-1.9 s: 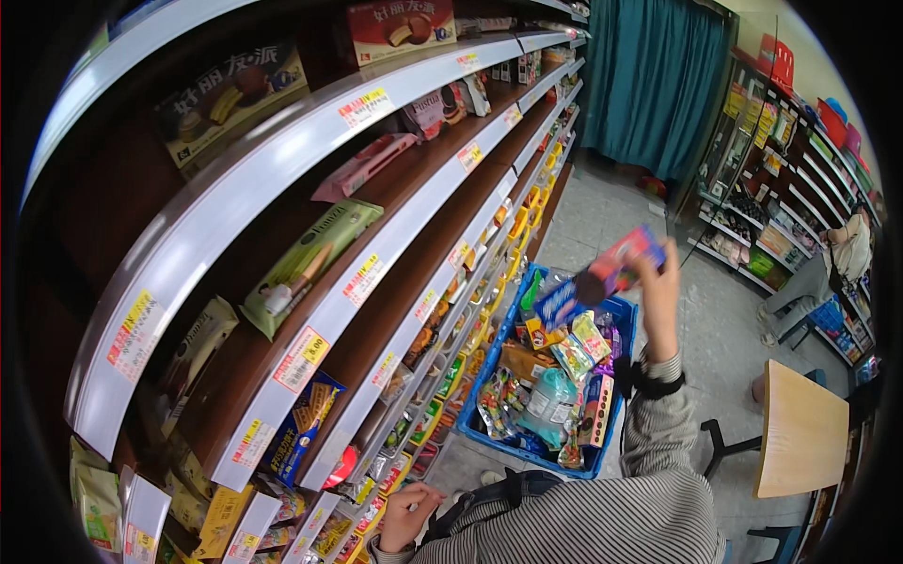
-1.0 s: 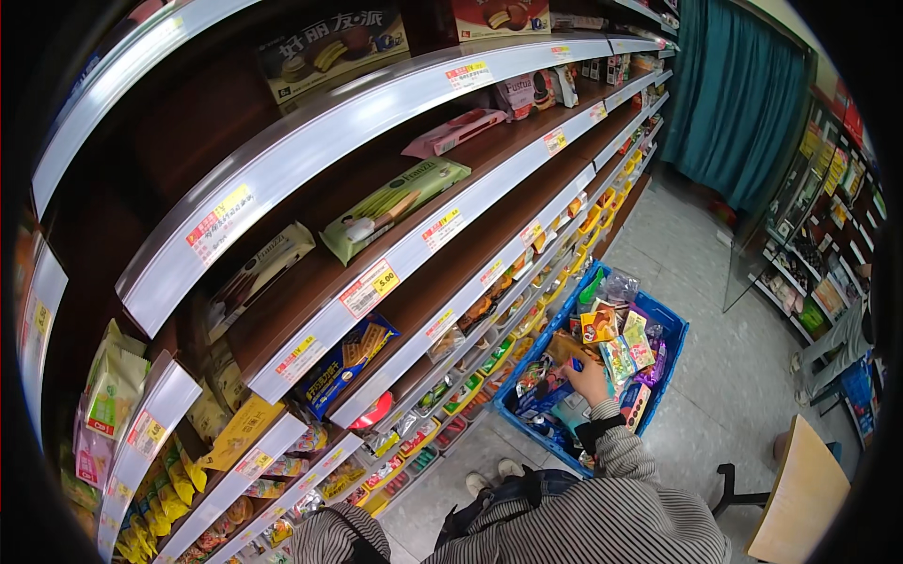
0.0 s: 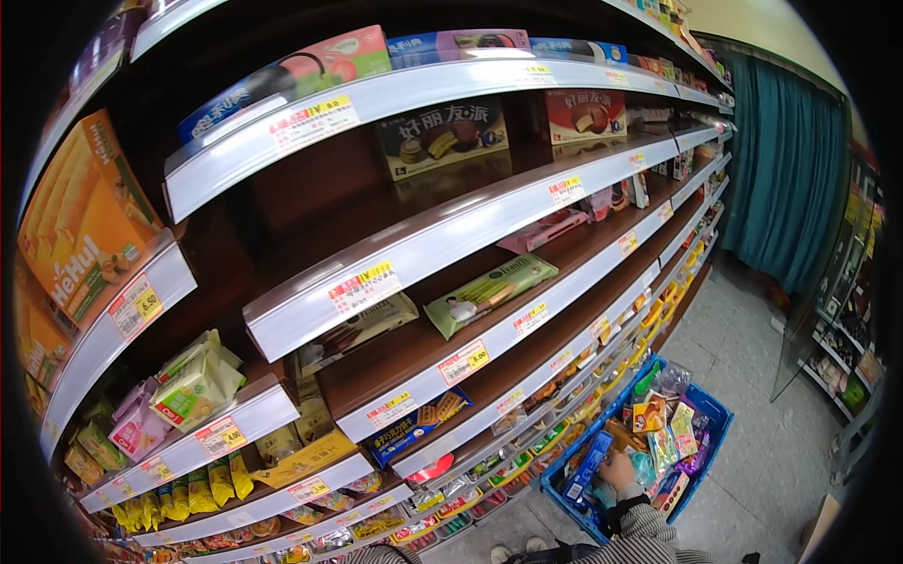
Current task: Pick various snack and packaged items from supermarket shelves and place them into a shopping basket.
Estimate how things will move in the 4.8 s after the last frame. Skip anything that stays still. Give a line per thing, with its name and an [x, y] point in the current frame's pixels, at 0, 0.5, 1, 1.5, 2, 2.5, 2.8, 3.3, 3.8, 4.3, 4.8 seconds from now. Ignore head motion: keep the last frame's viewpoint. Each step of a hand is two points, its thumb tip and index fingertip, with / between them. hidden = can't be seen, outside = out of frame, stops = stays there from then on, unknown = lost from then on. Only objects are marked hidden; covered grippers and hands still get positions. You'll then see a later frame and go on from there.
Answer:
left hand: outside outside outside outside [549, 528]/[542, 530] [634, 561]/[632, 563] outside [764, 556]/[763, 554] [788, 463]/[794, 451] [783, 409]/[785, 400] [787, 358]/[785, 354]
right hand: [601, 463]/[608, 457] [593, 461]/[599, 454] [581, 463]/[584, 458] [569, 472]/[576, 469] [534, 532]/[532, 518] outside/[629, 560] outside [763, 557]/[762, 552] [790, 466]/[789, 457] [788, 412]/[781, 406] [793, 354]/[787, 353]

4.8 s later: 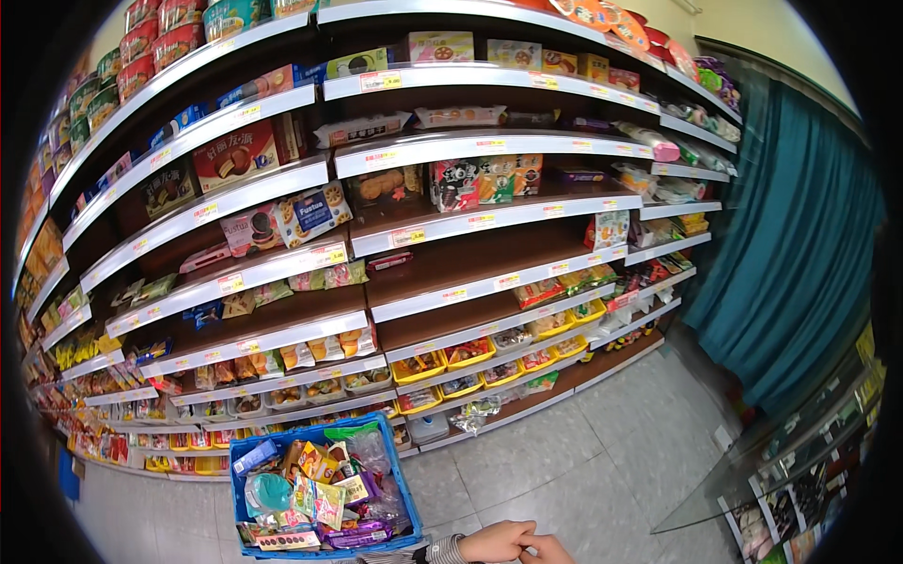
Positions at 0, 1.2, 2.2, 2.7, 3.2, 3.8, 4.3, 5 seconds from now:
red Choco Pie box: [234, 155] [234, 155] [234, 155] [234, 155] [241, 156] [246, 157] [234, 167] [232, 363]
left hand: [524, 548]/[528, 539] [475, 411]/[473, 404] [484, 372]/[481, 363] [310, 225]/[308, 205] [268, 155]/[252, 134] [245, 164]/[243, 133] [235, 172]/[229, 144] [254, 365]/[233, 349]
right hand: [523, 552]/[512, 542] [476, 407]/[460, 404] [482, 386]/[474, 383] [471, 366]/[452, 362] [463, 363]/[447, 358] [456, 362]/[441, 358] [456, 365]/[440, 364] [446, 374]/[432, 377]

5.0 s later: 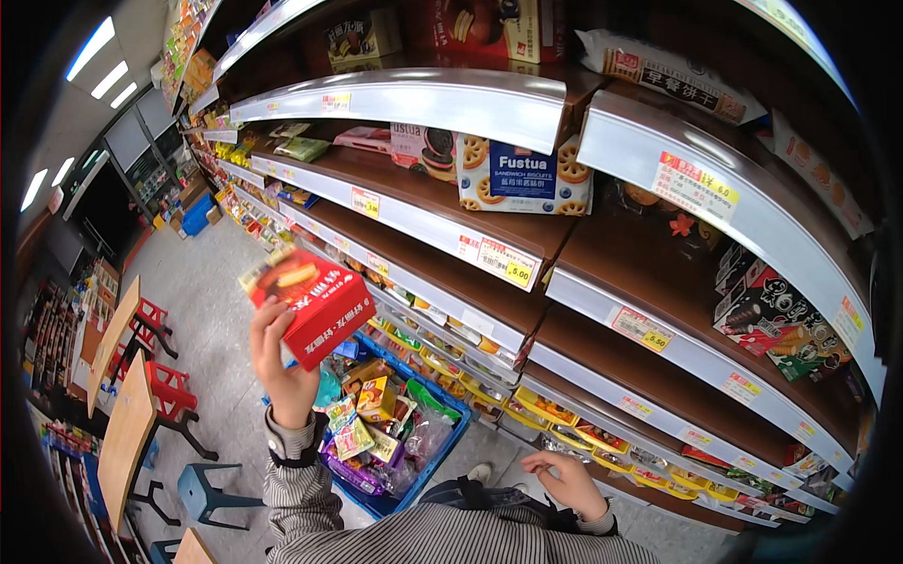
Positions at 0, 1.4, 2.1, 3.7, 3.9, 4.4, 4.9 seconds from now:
red Choco Pie box: [310, 303] [361, 371] hidden [365, 366] stops
left hand: [317, 339]/[290, 316] [403, 379]/[397, 359] [431, 468]/[427, 448] [436, 541]/[447, 510] [479, 422]/[480, 419] [483, 446]/[480, 445] [441, 470]/[439, 467]
right hand: [540, 471]/[526, 461] [529, 481]/[516, 466] [524, 479]/[512, 470] [534, 487]/[522, 475] [542, 489]/[533, 482] [553, 515]/[545, 510] [521, 530]/[511, 526]

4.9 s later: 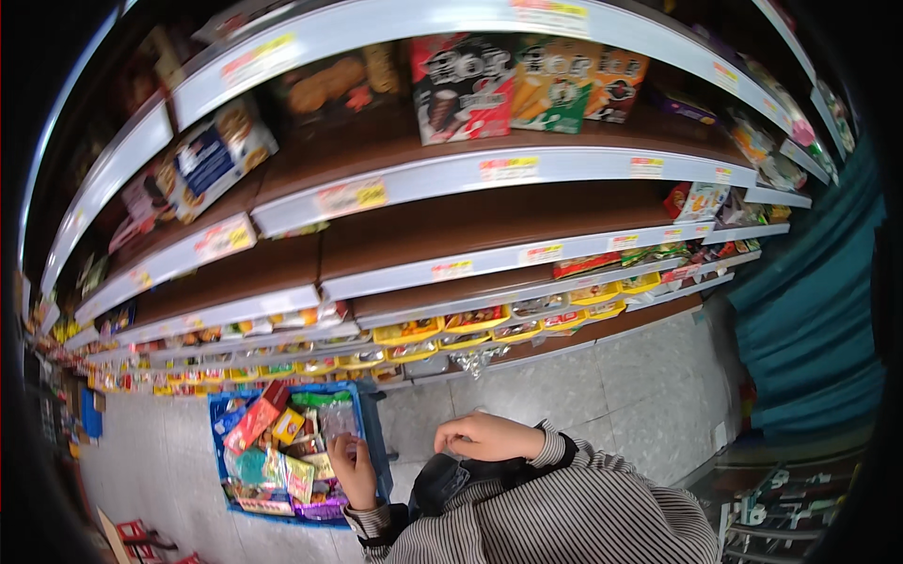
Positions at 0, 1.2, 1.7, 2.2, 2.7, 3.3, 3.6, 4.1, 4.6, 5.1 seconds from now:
purple and cream flat biscuit pack: [320, 467] [332, 463] [370, 506] [375, 464] [378, 463] [401, 475] [442, 471] [575, 418] [651, 357] [722, 193]
purple and orange biscuit roll: [322, 508] [322, 508] [322, 508] [322, 508] [329, 507] [289, 527] [297, 524] [459, 479] [571, 395] [613, 282]
left hand: [360, 445]/[356, 444] [328, 467]/[331, 463] [367, 529]/[358, 514] [320, 491]/[293, 483] [322, 498]/[303, 491] [307, 515]/[282, 506] [265, 494]/[269, 475] [406, 420]/[431, 420] [497, 359]/[521, 359] [543, 294]/[563, 291]
right hand: [454, 445]/[444, 448] [400, 509]/[385, 506] [380, 498]/[369, 457] [389, 456]/[395, 441] [400, 453]/[405, 440] [435, 468]/[437, 456] [487, 468]/[487, 455] [615, 423]/[614, 413] [681, 377]/[680, 367] [762, 225]/[755, 212]

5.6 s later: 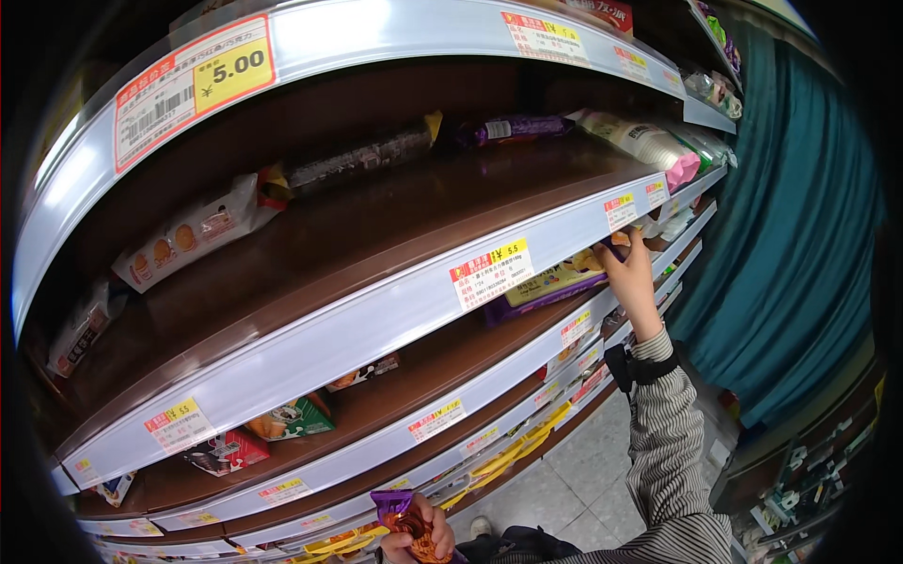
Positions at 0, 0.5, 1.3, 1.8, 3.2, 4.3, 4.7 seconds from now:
purple and orange biscuit roll: [416, 530] [442, 530] [479, 486] [492, 464] [597, 138] [609, 158] [609, 158]
left hand: [403, 535]/[423, 517] [422, 536]/[438, 516] [453, 506]/[431, 459] [522, 486]/[499, 450] [502, 515]/[508, 505] [537, 540]/[540, 534] outside
right hand: [603, 242]/[613, 228] [592, 242]/[591, 241] [514, 525]/[485, 484] [520, 499]/[507, 454] [616, 158]/[596, 122] [533, 526]/[521, 526] outside

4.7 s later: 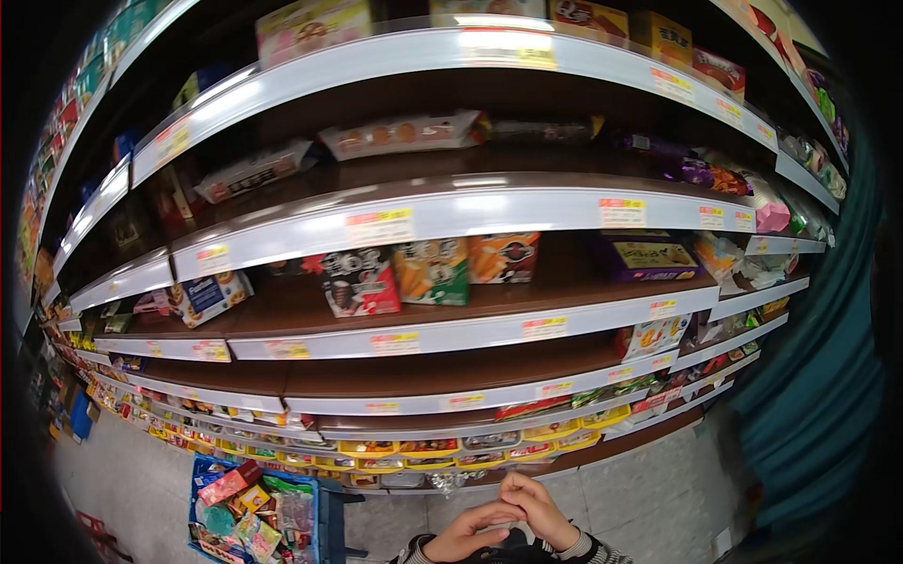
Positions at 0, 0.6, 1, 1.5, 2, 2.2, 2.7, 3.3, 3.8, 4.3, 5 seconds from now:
left hand: [504, 531]/[518, 511] outside outside outside outside outside outside outside outside outside [310, 516]/[286, 497]
right hand: [503, 492]/[504, 499] [429, 551]/[426, 563] outside outside outside outside outside outside outside outside outside

